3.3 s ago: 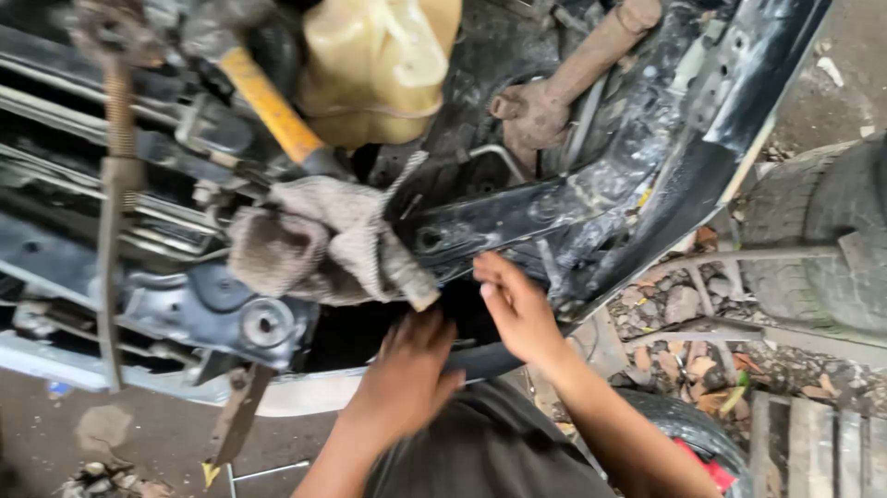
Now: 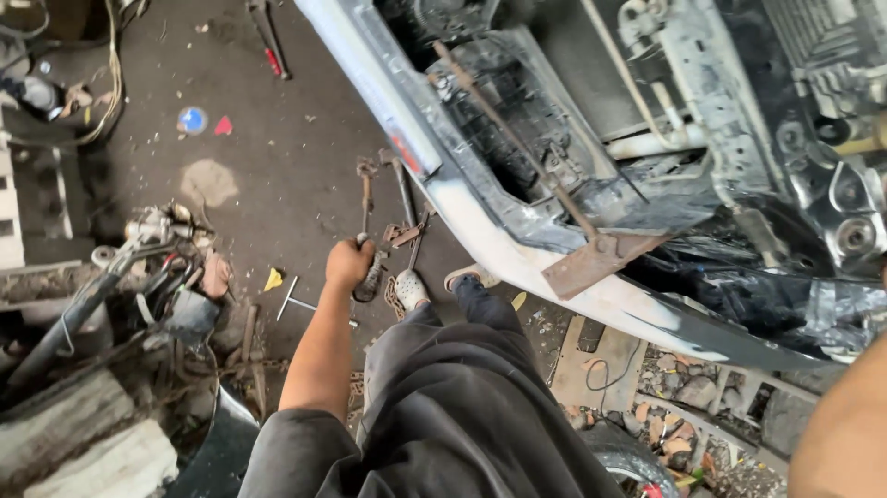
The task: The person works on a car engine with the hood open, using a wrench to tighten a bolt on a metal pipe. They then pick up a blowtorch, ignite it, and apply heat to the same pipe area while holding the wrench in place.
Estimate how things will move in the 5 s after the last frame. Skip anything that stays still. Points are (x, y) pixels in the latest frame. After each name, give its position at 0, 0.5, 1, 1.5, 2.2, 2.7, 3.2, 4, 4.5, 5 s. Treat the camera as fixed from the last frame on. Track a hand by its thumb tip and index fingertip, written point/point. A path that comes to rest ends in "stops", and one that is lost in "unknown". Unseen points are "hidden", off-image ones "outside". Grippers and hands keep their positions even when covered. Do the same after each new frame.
hammer with yellow and black handle: hidden hidden outside (809, 47) (786, 72) (804, 130) outside outside outside outside
rusty metal wrench: (369, 274) (364, 257) (367, 188) (457, 9) hidden hidden hidden hidden hidden hidden
left hand: (371, 243)/(362, 248) (370, 250)/(362, 251) (367, 185)/(363, 182) outside outside outside (859, 195)/(850, 192) outside outside (826, 162)/(813, 149)

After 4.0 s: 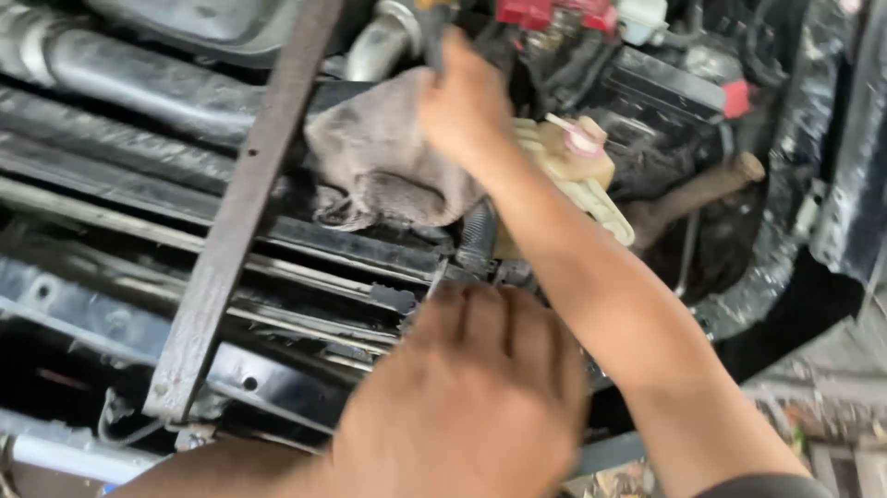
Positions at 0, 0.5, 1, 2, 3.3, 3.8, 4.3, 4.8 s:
hammer with yellow and black handle: (435, 25) (421, 159) stops
left hand: (531, 391)/(521, 314) (627, 317)/(624, 275) (625, 278)/(610, 251) (648, 212)/(640, 184) (626, 222)/(637, 186) (624, 227)/(636, 194) (623, 225)/(637, 191) (624, 222)/(636, 186)
right hand: (431, 71)/(443, 40) (464, 254)/(476, 185) (619, 347)/(600, 334) (599, 241)/(584, 236) (624, 243)/(599, 250) (616, 245)/(601, 263) (601, 245)/(613, 252) (621, 251)/(588, 252)

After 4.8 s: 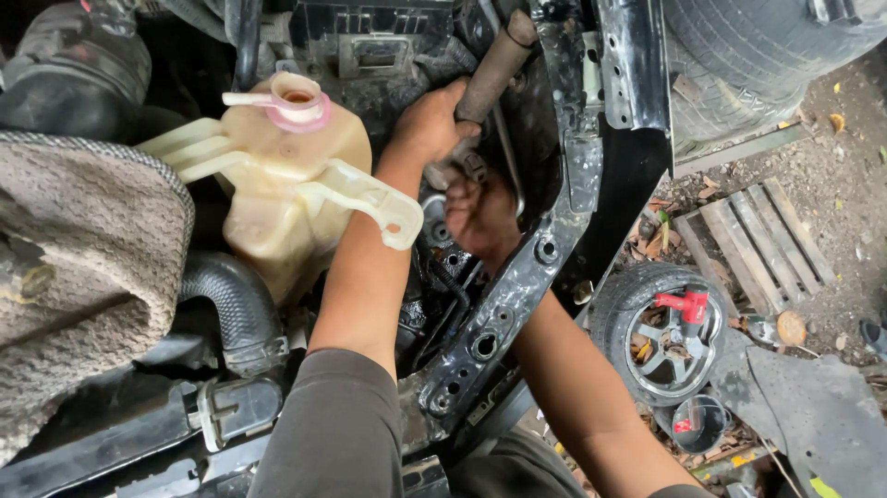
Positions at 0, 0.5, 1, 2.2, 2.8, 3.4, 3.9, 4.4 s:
left hand: (476, 132)/(469, 80) (478, 136)/(472, 89) (480, 136)/(462, 96) (481, 127)/(461, 104) (477, 122)/(457, 98) (471, 123)/(450, 98) stops
right hand: (488, 164)/(453, 183) (483, 161)/(458, 193) (460, 177)/(485, 161) (473, 168)/(476, 187) (463, 164)/(479, 152) (481, 163)/(469, 170) (471, 159)/(455, 198) (450, 173)/(472, 180)

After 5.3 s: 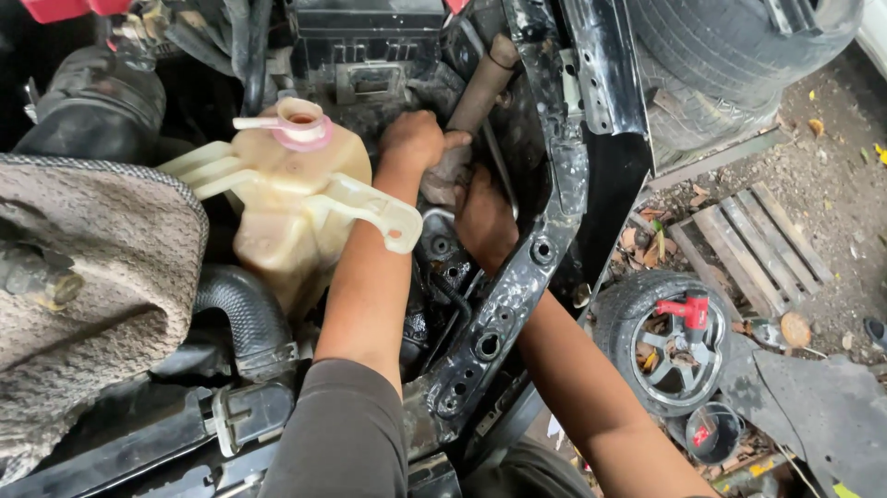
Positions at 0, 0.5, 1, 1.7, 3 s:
left hand: (468, 139)/(427, 131) (470, 135)/(420, 139) (471, 135)/(418, 148) (469, 137)/(417, 140) (468, 136)/(416, 138)
right hand: (458, 188)/(476, 167) (471, 164)/(466, 170) (466, 170)/(469, 158) (454, 177)/(469, 162) (471, 167)/(461, 179)

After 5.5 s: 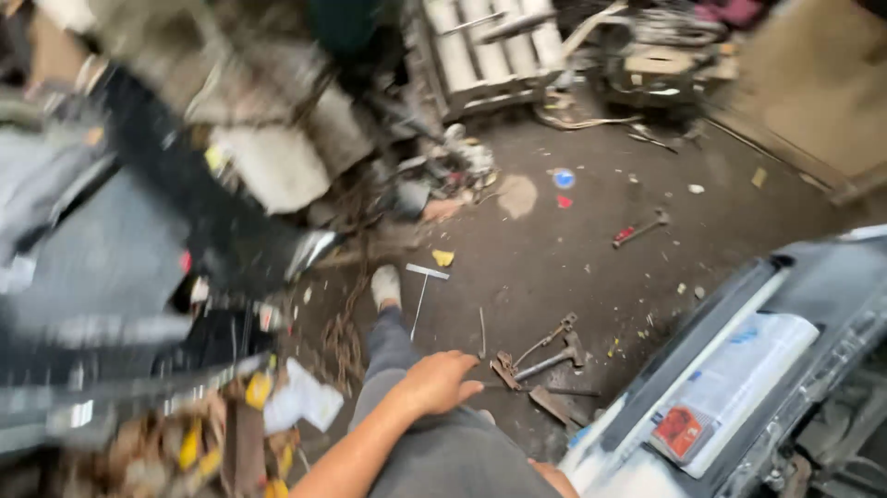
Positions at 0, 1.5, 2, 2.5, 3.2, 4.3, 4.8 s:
gas canister blowtorch with brass nozzle: hidden (255, 120) (478, 346) outside outside outside outside
small dark lighter: hidden hidden (467, 263) hidden hidden outside outside
left hand: (478, 400)/(474, 374) (286, 113)/(214, 131) (502, 313)/(472, 379) (669, 478)/outside outside outside outside

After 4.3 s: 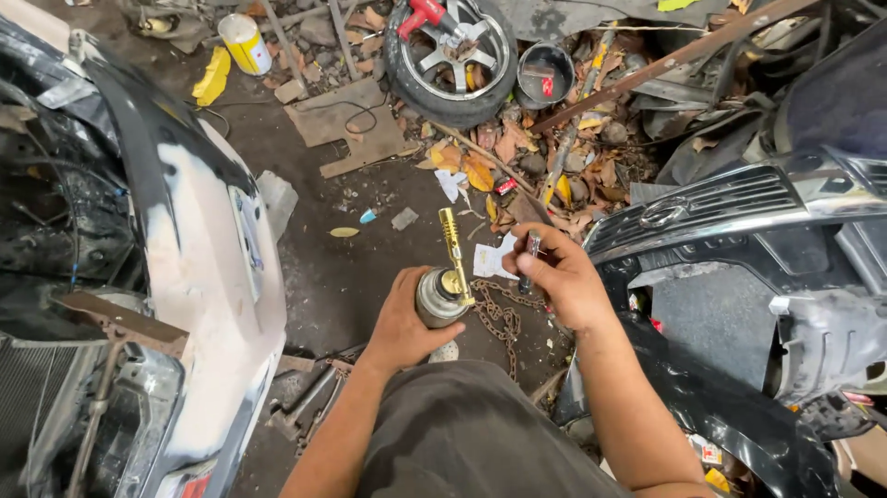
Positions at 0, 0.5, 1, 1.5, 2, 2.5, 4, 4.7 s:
gas canister blowtorch with brass nozzle: (439, 297) (439, 293) (446, 293) (451, 294) (449, 296) (438, 270) outside outside
small dark lighter: (529, 259) (524, 256) (519, 265) (505, 227) (496, 236) hidden outside outside
left hand: (459, 325)/(431, 269) (454, 326)/(435, 267) (457, 327)/(441, 265) (459, 331)/(446, 264) (458, 334)/(447, 266) (453, 310)/(428, 248) outside outside
right hand: (522, 257)/(517, 231) (536, 255)/(532, 249) (532, 238)/(504, 266) (522, 207)/(488, 212) (501, 196)/(475, 227) (493, 224)/(481, 234) outside outside

